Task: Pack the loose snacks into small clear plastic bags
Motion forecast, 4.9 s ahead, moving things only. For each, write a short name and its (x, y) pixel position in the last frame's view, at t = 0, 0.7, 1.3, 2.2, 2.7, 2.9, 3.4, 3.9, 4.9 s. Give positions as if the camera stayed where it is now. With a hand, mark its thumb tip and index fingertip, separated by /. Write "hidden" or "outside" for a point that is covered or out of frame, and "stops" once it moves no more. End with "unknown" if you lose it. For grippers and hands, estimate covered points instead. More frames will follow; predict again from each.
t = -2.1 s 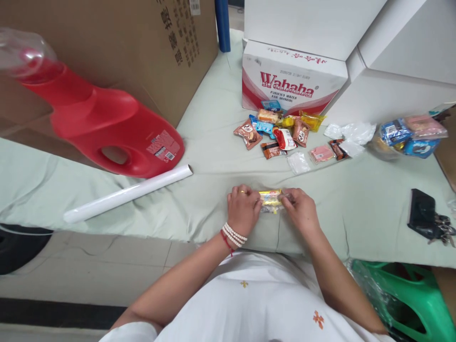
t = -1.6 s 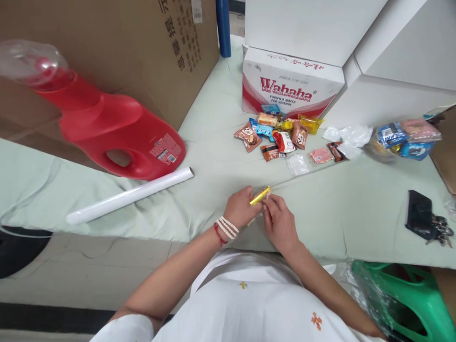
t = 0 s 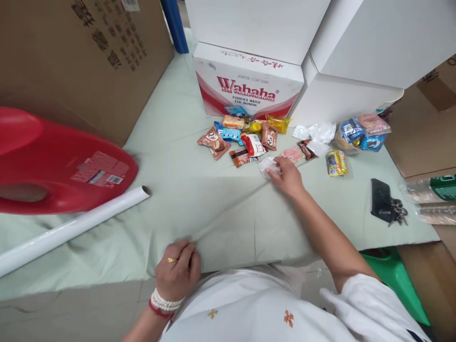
clear plastic bag: (269, 167) (266, 205) (264, 211) (257, 217) (256, 216) (259, 216) (272, 211) (277, 213) (258, 219)
left hand: (193, 251)/(198, 248) (260, 210)/(256, 213) (250, 223)/(242, 221) (256, 229)/(252, 215) (253, 223)/(247, 220) (256, 227)/(249, 223) (246, 223)/(244, 215) (255, 210)/(251, 215) (244, 195)/(239, 194)
right hand: (273, 168)/(274, 165) (274, 210)/(275, 210) (281, 209)/(282, 210) (262, 220)/(263, 217) (258, 228)/(261, 221) (263, 219)/(264, 222) (284, 223)/(286, 227) (292, 234)/(293, 239) (268, 208)/(265, 209)

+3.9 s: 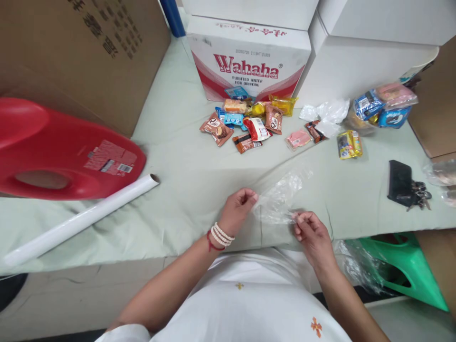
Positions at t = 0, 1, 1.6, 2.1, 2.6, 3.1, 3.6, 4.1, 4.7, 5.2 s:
clear plastic bag: (281, 197) (260, 203) (259, 207) (252, 205) (254, 198) (249, 203) stops
brown snack packet: (274, 119) (274, 119) (274, 119) (274, 119) (274, 119) (272, 120) (280, 130) (242, 191) (251, 192) (251, 192)
left hand: (259, 194)/(255, 200) (248, 179)/(243, 179) (240, 177)/(238, 185) (230, 186)/(227, 173) (237, 194)/(228, 170) (235, 197)/(225, 171) (235, 198)/(225, 171) (227, 190)/(225, 171) (214, 199)/(231, 190) (219, 232)/(225, 228)
right hand: (298, 218)/(299, 223) (272, 192)/(270, 193) (281, 186)/(282, 186) (278, 176)/(281, 180) (291, 180)/(289, 170) (268, 115)/(278, 115) (280, 122)/(278, 120) (246, 201)/(235, 184) (269, 228)/(261, 213) (277, 231)/(274, 223)

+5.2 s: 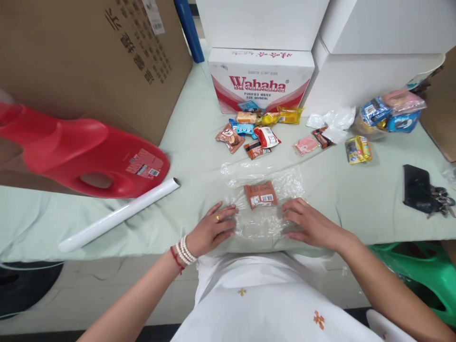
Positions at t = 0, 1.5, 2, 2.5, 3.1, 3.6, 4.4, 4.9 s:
clear plastic bag: (261, 203) (254, 197) (255, 196) (270, 187) (255, 191) (273, 189) (341, 169) (341, 169)
brown snack packet: (261, 195) (257, 195) (255, 195) (266, 190) (255, 192) (271, 191) (341, 169) (341, 169)
left hand: (231, 232)/(236, 229) (235, 205)/(244, 206) (242, 197)/(237, 204) (259, 189)/(260, 187) (253, 194)/(250, 192) (254, 187)/(265, 192) (202, 229)/(199, 224) (203, 231)/(203, 227)
right hand: (286, 233)/(283, 225) (268, 207)/(249, 205) (265, 206)/(250, 207) (282, 181)/(286, 168) (259, 204)/(249, 196) (283, 199)/(277, 187) (363, 149)/(360, 146) (338, 131)/(337, 134)

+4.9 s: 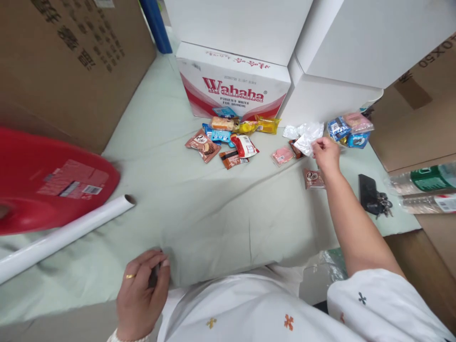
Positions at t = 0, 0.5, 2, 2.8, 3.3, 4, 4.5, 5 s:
clear plastic bag: (306, 143) (254, 212) (256, 218) (258, 226) (240, 213) (239, 233) (230, 211) (230, 213)
left hand: (169, 261)/(169, 256) (250, 211)/(245, 218) (253, 219)/(249, 222) (236, 224)/(235, 234) (227, 220)/(228, 230) (204, 200)/(198, 209) (206, 200)/(206, 214) (200, 228)/(197, 212)
right hand: (311, 143)/(311, 146) (277, 215)/(271, 212) (267, 215)/(265, 216) (276, 200)/(276, 201) (249, 219)/(252, 221) (283, 204)/(285, 205) (250, 195)/(251, 207) (266, 206)/(270, 203)

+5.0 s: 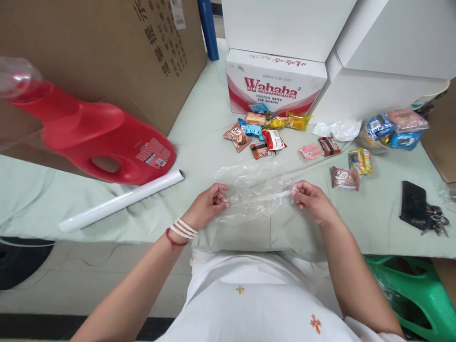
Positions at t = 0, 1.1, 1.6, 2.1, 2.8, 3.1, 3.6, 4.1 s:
clear plastic bag: (258, 190) (266, 190) (266, 197) (261, 198) stops
red and white snack packet: (274, 140) (274, 140) (274, 140) (272, 138) (263, 203) (264, 200) (258, 193) (262, 194)
left hand: (230, 203)/(228, 190) (240, 199)/(247, 197) (240, 198)/(239, 203) (230, 224)/(241, 207) (227, 222)/(238, 206) (223, 220)/(233, 211) (212, 210)/(227, 197) (230, 224)/(236, 223)
right hand: (290, 192)/(293, 192) (301, 194)/(297, 183) (282, 240)/(269, 239) (279, 148)/(288, 143) (272, 212)/(263, 199) (271, 207)/(263, 194) (265, 199)/(257, 186) (283, 236)/(278, 219)

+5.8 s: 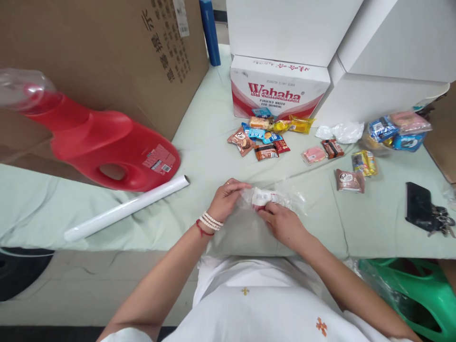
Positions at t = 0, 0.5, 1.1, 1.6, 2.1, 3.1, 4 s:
clear plastic bag: (272, 199) (275, 198) (275, 199) (273, 199) (283, 195) (380, 183) (380, 183)
red and white snack packet: (265, 199) (268, 197) (271, 199) (269, 199) (282, 195) (380, 183) (380, 183)
folded clear plastic bag: (324, 132) (324, 132) (324, 132) (324, 132) (324, 132) (324, 132) (303, 186)
left hand: (241, 191)/(250, 188) (258, 199)/(267, 198) (263, 197)/(270, 194) (269, 198)/(261, 189) (285, 214)/(289, 202) (221, 222)/(221, 218) (263, 201)/(261, 200)
right hand: (267, 218)/(257, 213) (266, 220)/(257, 216) (289, 202)/(281, 201) (292, 197)/(294, 189) (288, 204)/(281, 198) (380, 159)/(377, 159) (305, 184)/(302, 182)

